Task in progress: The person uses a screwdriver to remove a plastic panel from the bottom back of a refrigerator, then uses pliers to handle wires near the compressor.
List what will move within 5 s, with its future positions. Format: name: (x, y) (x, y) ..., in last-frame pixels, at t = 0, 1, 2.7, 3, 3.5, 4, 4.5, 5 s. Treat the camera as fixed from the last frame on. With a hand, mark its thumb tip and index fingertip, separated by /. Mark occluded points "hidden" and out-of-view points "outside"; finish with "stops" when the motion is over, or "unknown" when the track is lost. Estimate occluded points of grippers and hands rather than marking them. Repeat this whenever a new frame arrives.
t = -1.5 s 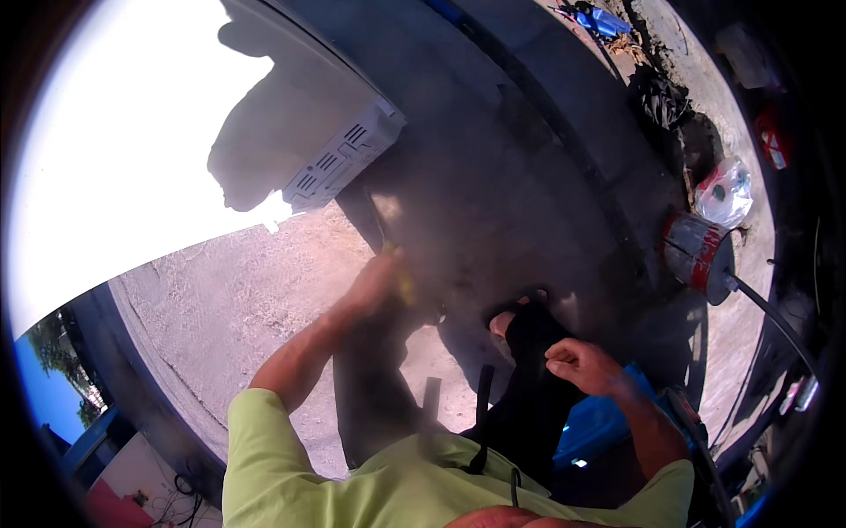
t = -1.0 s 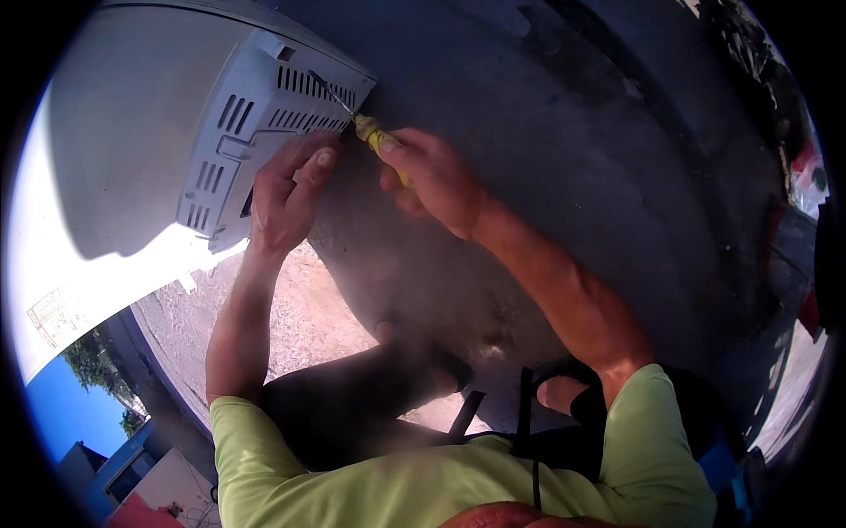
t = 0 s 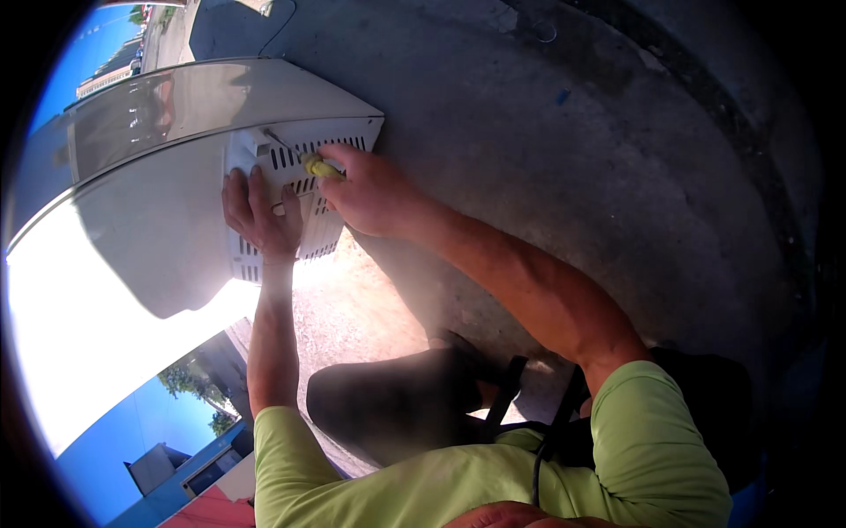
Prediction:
yellow-handled screwdriver: (312, 164) (303, 154) (343, 155) (344, 152) (346, 149) (349, 147) (342, 149) (349, 147)
left hand: (287, 185)/(258, 169) (290, 184)/(259, 166) (321, 128)/(352, 128) (320, 124)/(350, 125) (325, 119)/(351, 118) (314, 125)/(341, 125) stops
right hand: (327, 180)/(325, 159) (331, 184)/(327, 156) (352, 180)/(359, 177) (367, 163)/(358, 180) (370, 160)/(368, 153) (369, 158)/(372, 154) (363, 165)/(364, 160) (373, 165)/(371, 169)

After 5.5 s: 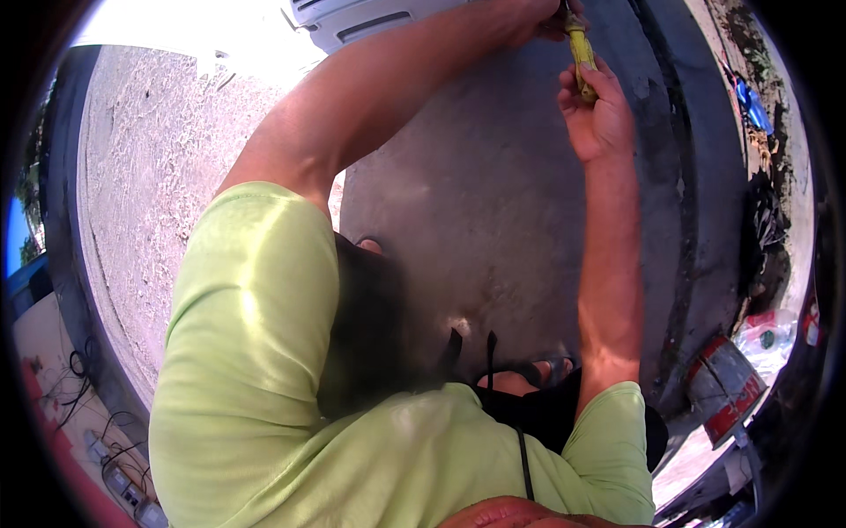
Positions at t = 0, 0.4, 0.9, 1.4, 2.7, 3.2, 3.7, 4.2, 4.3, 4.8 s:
yellow-handled screwdriver: (576, 32) (580, 32) (573, 64) (530, 116) (526, 76) (527, 77) (520, 77) (518, 76) (519, 75) (527, 78)
left hand: outside/(582, 8) outside/(580, 5) outside/(566, 6) (448, 79)/(448, 87) (429, 120)/(433, 109) (428, 125)/(431, 114) (417, 116)/(418, 108) (422, 114)/(421, 106) (421, 114)/(421, 107) (418, 111)/(419, 99)
right hand: (604, 66)/(583, 54) (587, 66)/(589, 52) (587, 101)/(592, 87) (540, 138)/(533, 135) (531, 92)/(523, 89) (520, 92)/(532, 84) (513, 90)/(520, 85) (512, 88)/(515, 85) (511, 88)/(510, 85) (528, 88)/(523, 88)

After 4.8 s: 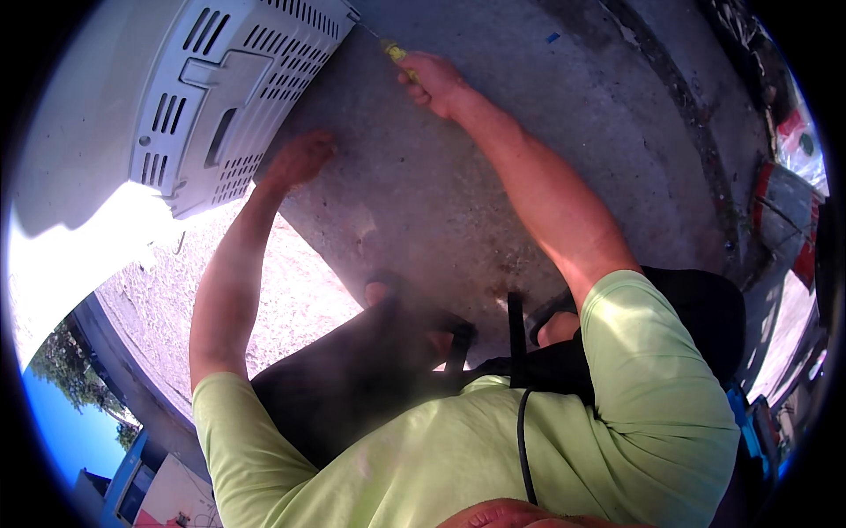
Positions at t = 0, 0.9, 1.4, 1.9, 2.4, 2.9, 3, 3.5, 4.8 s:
left hand: (331, 151)/(327, 139) (332, 151)/(330, 140) (333, 154)/(329, 142) (330, 150)/(327, 141) (378, 54)/(384, 67) (398, 42)/(400, 54) (397, 45)/(399, 56) (404, 45)/(403, 57) (403, 39)/(404, 51)
right hand: (399, 60)/(397, 61) (399, 60)/(395, 61) (396, 63)/(407, 56) (396, 56)/(401, 59) (391, 62)/(405, 55) (427, 62)/(413, 91) (415, 70)/(422, 86) (416, 71)/(416, 85) (425, 64)/(423, 67)

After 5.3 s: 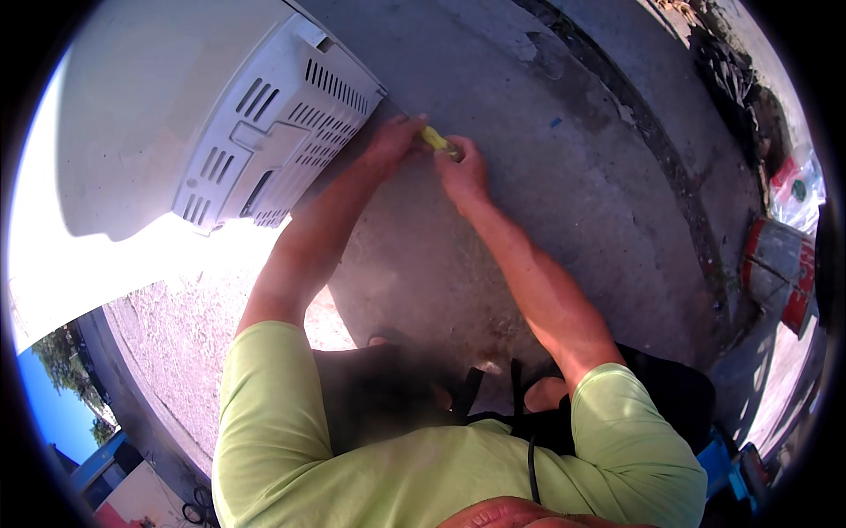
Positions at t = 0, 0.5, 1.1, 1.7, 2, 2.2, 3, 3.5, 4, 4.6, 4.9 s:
yellow-handled screwdriver: (424, 132) (418, 138) (419, 140) (425, 136) (423, 135) (426, 133) (423, 135) (411, 185) (345, 249) (246, 312) (222, 302)
left hand: (424, 116)/(425, 126) (420, 125)/(410, 134) (421, 127)/(418, 134) (424, 123)/(421, 130) (424, 122)/(422, 128) (426, 120)/(426, 127) (420, 120)/(421, 127) (416, 169)/(412, 171) (345, 256)/(350, 239) (257, 319)/(245, 303) (232, 305)/(221, 295)
right hand: (445, 138)/(444, 140) (446, 151)/(425, 167) (439, 149)/(430, 160) (441, 148)/(441, 153) (437, 154)/(434, 160) (446, 147)/(448, 147) (433, 158)/(445, 141) (425, 190)/(435, 180) (398, 102)/(406, 80) (346, 110)/(347, 76) (453, 114)/(453, 101)

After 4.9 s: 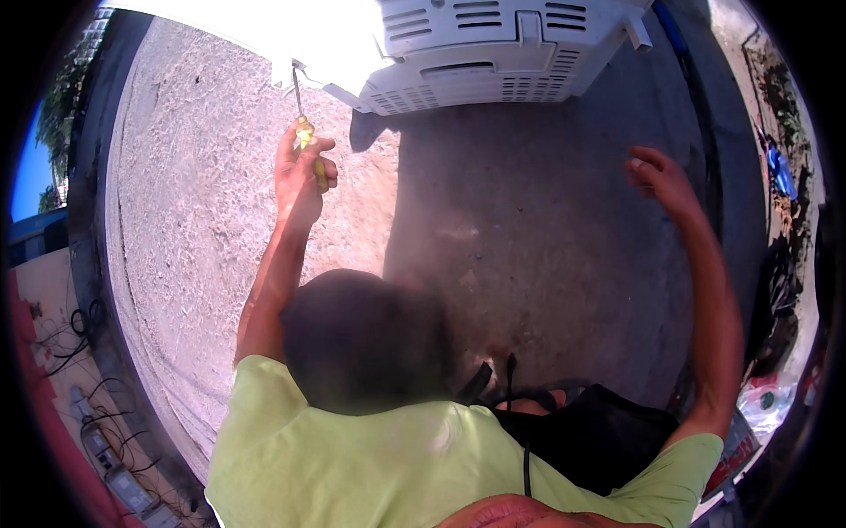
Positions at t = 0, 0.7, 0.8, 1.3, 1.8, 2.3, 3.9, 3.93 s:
yellow-handled screwdriver: (304, 132) (307, 133) (305, 133) (308, 128) (285, 135) (290, 133) (299, 133) (299, 133)
left hand: (317, 142)/(303, 126) (318, 141)/(303, 124) (319, 141)/(303, 125) (330, 140)/(302, 121) (286, 142)/(293, 121) (289, 133)/(305, 137) (290, 121)/(313, 126) (294, 120)/(313, 125)
right hand: (635, 160)/(631, 149) (647, 183)/(641, 175) (645, 183)/(640, 176) (637, 183)/(633, 177) (635, 186)/(631, 181) (639, 189)/(635, 183) (595, 188)/(591, 182) (585, 185)/(579, 179)

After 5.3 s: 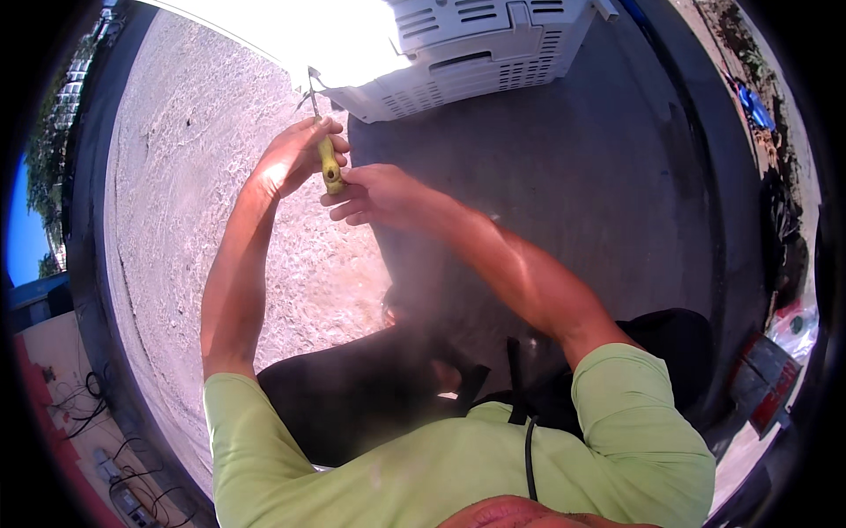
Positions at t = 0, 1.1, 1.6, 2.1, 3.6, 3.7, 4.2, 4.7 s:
yellow-handled screwdriver: (322, 137) (327, 137) (323, 134) (326, 131) (324, 129) (327, 128) (333, 130) (351, 157)
left hand: (326, 117)/(340, 129) (324, 114)/(333, 116) (319, 105)/(330, 113) (319, 101)/(331, 110) (313, 91)/(323, 99) (311, 87)/(313, 95) (308, 74)/(303, 80) (314, 78)/(310, 83)
right hand: (344, 168)/(330, 187) (335, 171)/(332, 185) (330, 179)/(333, 183) (332, 180)/(343, 181) (326, 185)/(341, 179) (327, 185)/(339, 179) (339, 184)/(355, 175) (356, 206)/(373, 198)

